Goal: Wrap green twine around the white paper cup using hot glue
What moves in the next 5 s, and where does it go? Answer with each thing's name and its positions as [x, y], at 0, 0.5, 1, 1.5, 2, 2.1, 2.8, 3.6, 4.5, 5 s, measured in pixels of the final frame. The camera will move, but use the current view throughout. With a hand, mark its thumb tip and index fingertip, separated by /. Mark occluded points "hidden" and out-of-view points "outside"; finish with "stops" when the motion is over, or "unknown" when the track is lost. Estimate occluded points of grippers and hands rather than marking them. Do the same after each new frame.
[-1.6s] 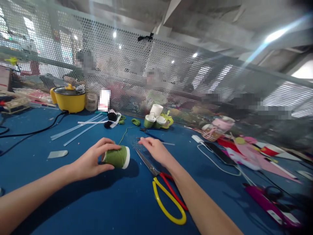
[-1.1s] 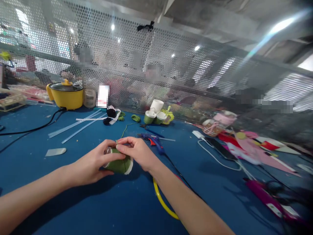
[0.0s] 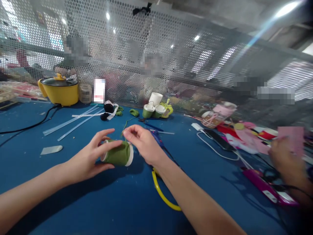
paper cup wrapped in green twine: [118, 154] [118, 157] [119, 157] [120, 156] [118, 154] [116, 149] [113, 142] [115, 153] [116, 155] [113, 148]
blue hot glue gun: [156, 134] [156, 134] [156, 134] [156, 134] [156, 134] [156, 134] [156, 134] [156, 134] [156, 134] [151, 128]
loose green twine strand: [124, 131] [132, 137] [129, 137] [126, 132] [125, 131] [126, 128] [125, 129] [124, 129] [128, 126] [128, 126]
left hand: [111, 160]/[121, 144] [114, 166]/[119, 145] [114, 166]/[121, 146] [113, 165]/[120, 148] [114, 165]/[119, 143] [112, 160]/[114, 137] [111, 151]/[110, 131] [113, 163]/[118, 142] [114, 165]/[120, 144] [111, 157]/[117, 137]
right hand: [124, 132]/[125, 135] [130, 127]/[131, 126] [126, 133]/[125, 131] [125, 135]/[124, 133] [124, 136]/[124, 134] [124, 135]/[122, 134] [124, 137]/[127, 141] [128, 128]/[119, 140] [149, 125]/[148, 131] [155, 137]/[155, 131]

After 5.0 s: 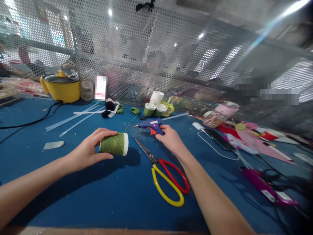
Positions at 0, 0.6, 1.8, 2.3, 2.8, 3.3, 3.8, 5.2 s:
blue hot glue gun: [152, 125] [149, 136] [148, 138] stops
left hand: [112, 153]/[118, 133] [108, 147]/[117, 134] [110, 148]/[117, 133] [111, 149]/[116, 134] [112, 150]/[116, 133] [113, 148]/[114, 132] [113, 151]/[116, 133] [113, 151]/[116, 134]
right hand: [156, 135]/[156, 129] [146, 144]/[150, 150] [147, 145]/[149, 150] [147, 145]/[148, 151] [147, 147]/[147, 153] [147, 149]/[145, 154] [148, 148]/[146, 152] [147, 147]/[147, 152]

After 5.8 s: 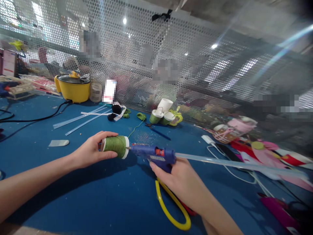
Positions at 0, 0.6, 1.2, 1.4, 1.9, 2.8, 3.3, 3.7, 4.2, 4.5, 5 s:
paper cup wrapped in green twine: [116, 146] [117, 147] [119, 152] [120, 152] [116, 145] [118, 149] [119, 151] [120, 150] [123, 156] [122, 158] [122, 160]
blue hot glue gun: [156, 154] [158, 153] [158, 149] [157, 149] [156, 152] [157, 150] [157, 141] [155, 135] [161, 141] stops
loose green twine strand: [134, 130] [134, 130] [134, 130] [134, 130] [134, 130] [134, 130] [134, 130] [134, 130] [135, 133] [135, 131] [140, 139]
left hand: [117, 153]/[118, 136] [115, 155]/[121, 138] [113, 158]/[124, 146] [114, 158]/[125, 145] [116, 154]/[118, 136] [115, 158]/[122, 140] [112, 158]/[123, 145] [111, 154]/[124, 145] [112, 158]/[127, 154] [112, 159]/[127, 155] [117, 168]/[123, 146]
right hand: [152, 160]/[153, 167] [154, 158]/[154, 164] [154, 155]/[154, 161] [154, 156]/[154, 162] [152, 159]/[153, 168] [153, 155]/[149, 158] [150, 149]/[156, 157] [153, 137]/[158, 145] [129, 129]/[124, 146] [118, 142]/[119, 141] [141, 126]/[141, 131]

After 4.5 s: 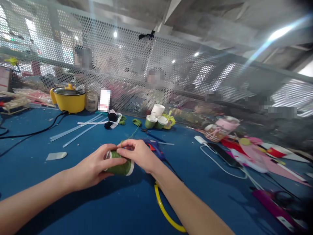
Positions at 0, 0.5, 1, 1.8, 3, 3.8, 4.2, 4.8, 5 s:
paper cup wrapped in green twine: [121, 165] [120, 167] [121, 173] [122, 172] [120, 164] [120, 163] [116, 151] [117, 155] [118, 156]
loose green twine strand: [131, 138] [136, 146] [137, 149] [134, 152] [133, 147] [136, 144] [136, 143] [137, 134] [137, 134]
left hand: [111, 168]/[125, 162] [116, 176]/[121, 153] [117, 182]/[121, 159] [118, 186]/[124, 160] [117, 178]/[120, 151] [117, 177]/[120, 150] [116, 164]/[115, 141] [115, 165]/[116, 146] [115, 168]/[117, 143]
right hand: [116, 150]/[117, 149] [136, 133]/[136, 137] [137, 134]/[138, 139] [130, 143]/[132, 149] [123, 150]/[129, 151] [123, 153]/[127, 152] [126, 143]/[133, 150] [128, 151]/[128, 144] [128, 153]/[128, 144]

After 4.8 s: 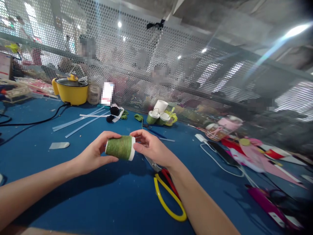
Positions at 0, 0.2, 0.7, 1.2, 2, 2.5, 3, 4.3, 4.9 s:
paper cup wrapped in green twine: [120, 148] [121, 148] [119, 153] [121, 156] [122, 160] [118, 150] stops
blue hot glue gun: [157, 138] [157, 138] [157, 138] [157, 138] [153, 138] [152, 138] [156, 141] [153, 154] [152, 155]
loose green twine strand: [142, 126] [142, 126] [142, 126] [135, 137] [132, 139] [134, 132] stops
left hand: [117, 157]/[120, 138] [118, 160]/[121, 136] [119, 159]/[122, 137] [118, 164]/[124, 141] [120, 166]/[125, 148] [118, 158]/[119, 141] [114, 155]/[119, 141] stops
right hand: [131, 144]/[131, 137] [131, 146]/[131, 138] [133, 139]/[126, 137] [138, 132]/[131, 140] [127, 120]/[127, 129] [157, 147]/[155, 146] [151, 149]/[150, 151] [148, 159]/[151, 169] [148, 161]/[147, 167]

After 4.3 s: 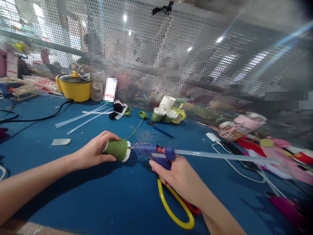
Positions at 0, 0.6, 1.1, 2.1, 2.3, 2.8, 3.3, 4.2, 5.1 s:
left hand: [115, 156]/[119, 141] [116, 155]/[118, 140] [115, 156]/[119, 141] [115, 160]/[122, 145] [116, 159]/[120, 144] [116, 157]/[117, 141] [115, 159]/[119, 143] [115, 159]/[121, 147] [115, 155]/[117, 140]
right hand: [150, 159]/[154, 170] [151, 161]/[150, 167] [150, 161]/[148, 162] [153, 158]/[152, 165] [152, 160]/[152, 164] [151, 163]/[159, 179] [151, 161]/[149, 163] [153, 158]/[157, 168] [151, 163]/[151, 170]

